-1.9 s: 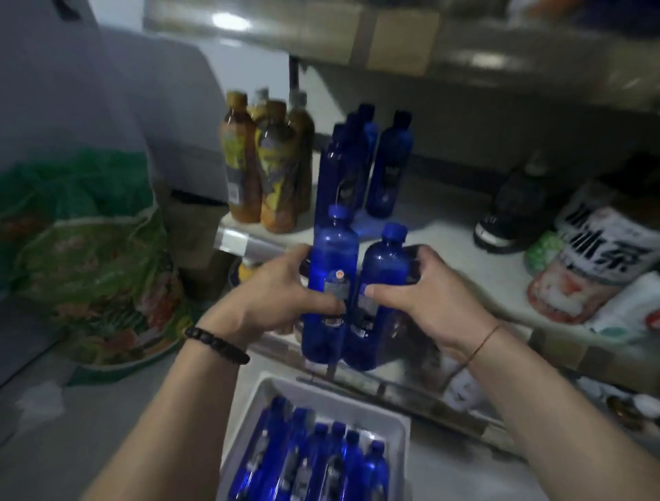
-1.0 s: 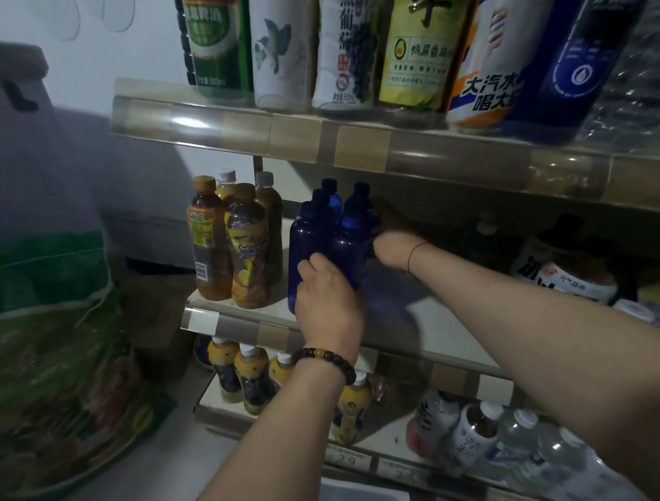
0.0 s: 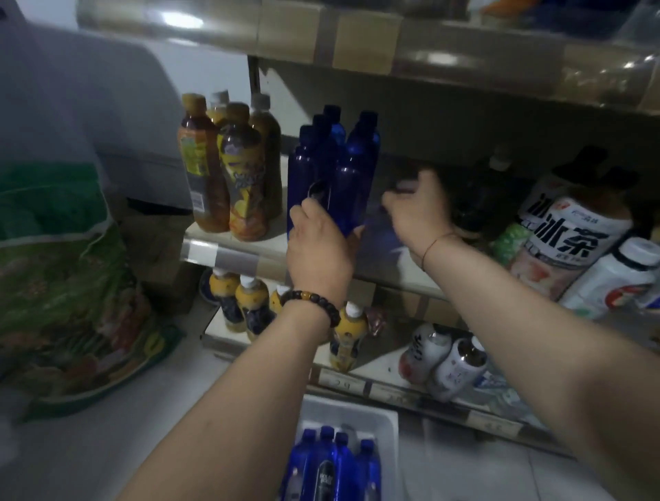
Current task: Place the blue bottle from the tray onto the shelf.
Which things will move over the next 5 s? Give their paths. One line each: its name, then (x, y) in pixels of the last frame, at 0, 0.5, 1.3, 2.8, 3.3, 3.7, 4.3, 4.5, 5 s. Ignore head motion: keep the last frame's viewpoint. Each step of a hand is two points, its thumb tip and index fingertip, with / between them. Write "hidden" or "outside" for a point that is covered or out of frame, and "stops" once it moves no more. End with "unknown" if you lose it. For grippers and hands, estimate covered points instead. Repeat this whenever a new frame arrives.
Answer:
blue soda bottle: (350, 191) (339, 215) stops
blue soda bottle: (246, 485) (246, 485) (258, 470) (412, 159) (403, 168) (404, 151) stops
blue soda bottle: (324, 467) (324, 467) outside (433, 145) (408, 140) (407, 135) stops
blue soda bottle: (299, 470) (299, 470) (299, 470) (299, 470) (299, 470) (299, 470) (299, 470) (299, 470) (276, 495)
blue soda bottle: (367, 473) (367, 473) (367, 473) (367, 473) (367, 473) (367, 473) (367, 473) (367, 473) outside
left hand: (364, 226)/(321, 210) (299, 432)/(294, 430) (267, 471)/(242, 476) (400, 195)/(389, 182) (393, 197)/(383, 194) (393, 193)/(366, 171) (323, 378)/(322, 382) (295, 444)/(292, 437) outside
right hand: (385, 197)/(398, 169) (323, 449)/(329, 449) (308, 492)/(324, 475) (415, 177)/(410, 169) (396, 173)/(396, 169) (418, 199)/(409, 197) (355, 386)/(349, 378) (332, 450)/(331, 452) (339, 475)/(370, 457)

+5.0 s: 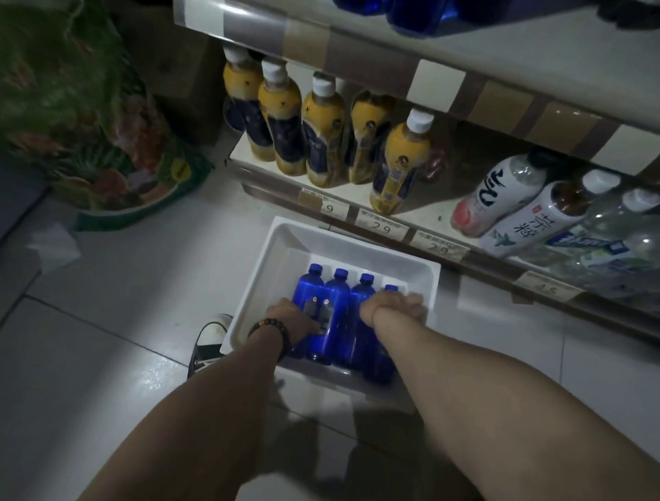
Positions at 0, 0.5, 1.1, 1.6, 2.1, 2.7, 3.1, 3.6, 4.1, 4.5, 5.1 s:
blue soda bottle: (304, 305) (313, 282) hidden hidden hidden hidden hidden hidden hidden hidden hidden
blue soda bottle: (384, 346) (368, 290) hidden outside outside outside stops
blue soda bottle: (330, 317) (330, 317) (330, 317) (330, 317) (330, 317) (330, 317) (331, 317) (325, 313) (532, 88) hidden outside
left hand: (323, 330)/(293, 318) (323, 306)/(322, 294) outside outside outside (475, 36)/(452, 67) (331, 298)/(312, 295) (335, 325)/(343, 315) (483, 170)/(522, 82) outside (638, 5)/outside
right hand: (368, 305)/(401, 296) (345, 294)/(374, 273) outside outside outside (602, 74)/(620, 42) (362, 313)/(370, 313) (341, 299)/(338, 294) (562, 142)/(649, 32) outside outside

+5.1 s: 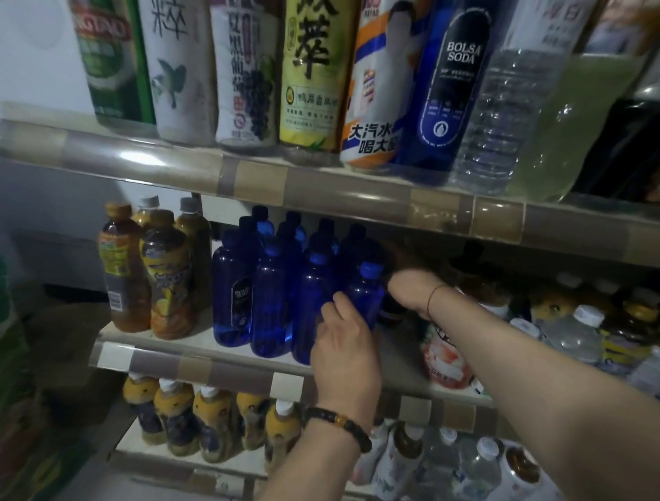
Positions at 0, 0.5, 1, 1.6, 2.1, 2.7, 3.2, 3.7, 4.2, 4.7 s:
blue soda bottle: (271, 300) (271, 300) (271, 300) (271, 300) (271, 300) (271, 300) (271, 300) (274, 319) (278, 307) (286, 301)
blue soda bottle: (312, 305) (312, 305) (321, 337) (313, 331) (316, 322) (316, 320) (313, 317) stops
blue soda bottle: (364, 300) (358, 290) (351, 311) (351, 311) (354, 309) (351, 309) (355, 312) (354, 318) stops
left hand: (371, 344)/(342, 309) (348, 319)/(333, 315) (357, 257)/(340, 243) (370, 270)/(366, 246) (338, 262)/(335, 247) (330, 258)/(331, 235) (322, 255)/(331, 235) (322, 258)/(316, 238) (290, 253)/(293, 231) (276, 248)/(276, 226)
right hand: (372, 269)/(363, 256) (373, 279)/(362, 273) (369, 258)/(367, 264) (378, 247)/(372, 255) (353, 266)/(367, 269) (349, 267)/(356, 261) (353, 274)/(349, 259) (327, 254)/(338, 267) (319, 263)/(318, 267) (286, 262)/(284, 244)

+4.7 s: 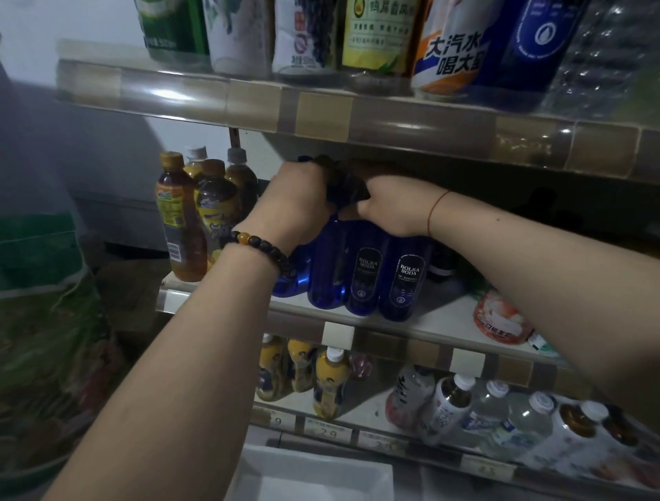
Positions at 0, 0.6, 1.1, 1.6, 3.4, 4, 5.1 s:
blue soda bottle: (293, 274) (293, 274) (293, 274) (285, 246) (281, 238) (283, 239) (287, 241)
left hand: (328, 198)/(327, 176) (327, 223)/(320, 194) (326, 222)/(314, 187) (293, 187)/(289, 168) (287, 237)/(276, 200) (294, 237)/(275, 203) (301, 220)/(284, 192)
right hand: (341, 211)/(337, 193) (324, 207)/(324, 198) (333, 202)/(325, 194) (307, 189)/(308, 187) (333, 183)/(332, 184) (353, 192)/(360, 184) (400, 201)/(399, 190)

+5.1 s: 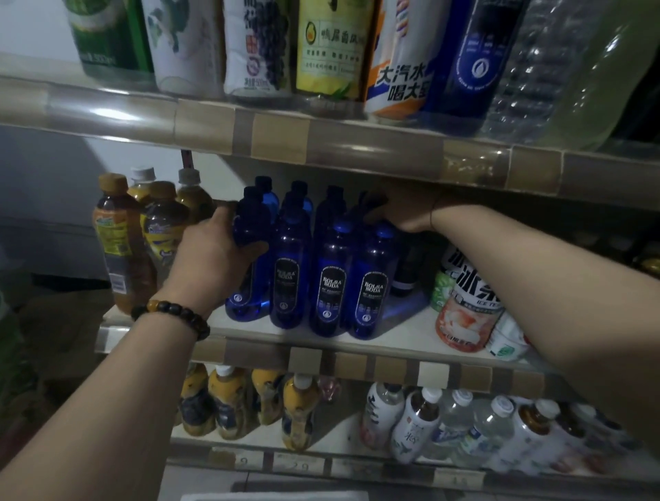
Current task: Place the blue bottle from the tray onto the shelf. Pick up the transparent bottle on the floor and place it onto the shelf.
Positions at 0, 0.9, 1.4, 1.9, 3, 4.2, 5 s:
left hand: (263, 239)/(244, 211) (257, 236)/(237, 210) (254, 235)/(234, 206) (255, 237)/(235, 207) (259, 241)/(239, 221) outside outside

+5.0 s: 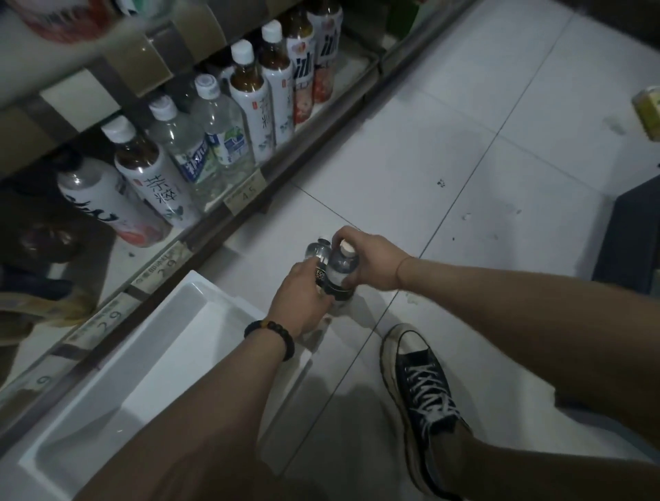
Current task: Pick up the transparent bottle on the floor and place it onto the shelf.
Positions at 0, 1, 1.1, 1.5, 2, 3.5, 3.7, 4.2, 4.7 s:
clear bottle with black label and white cap: (317, 256) (317, 256) (317, 256) (317, 256) (317, 256) (308, 215) (248, 186) hidden hidden
left hand: (334, 296)/(328, 268) outside outside outside outside (339, 256)/(300, 225) (276, 231)/(262, 207) outside outside
right hand: (345, 285)/(337, 249) outside outside outside outside (293, 208)/(311, 219) (260, 190)/(279, 182) outside outside

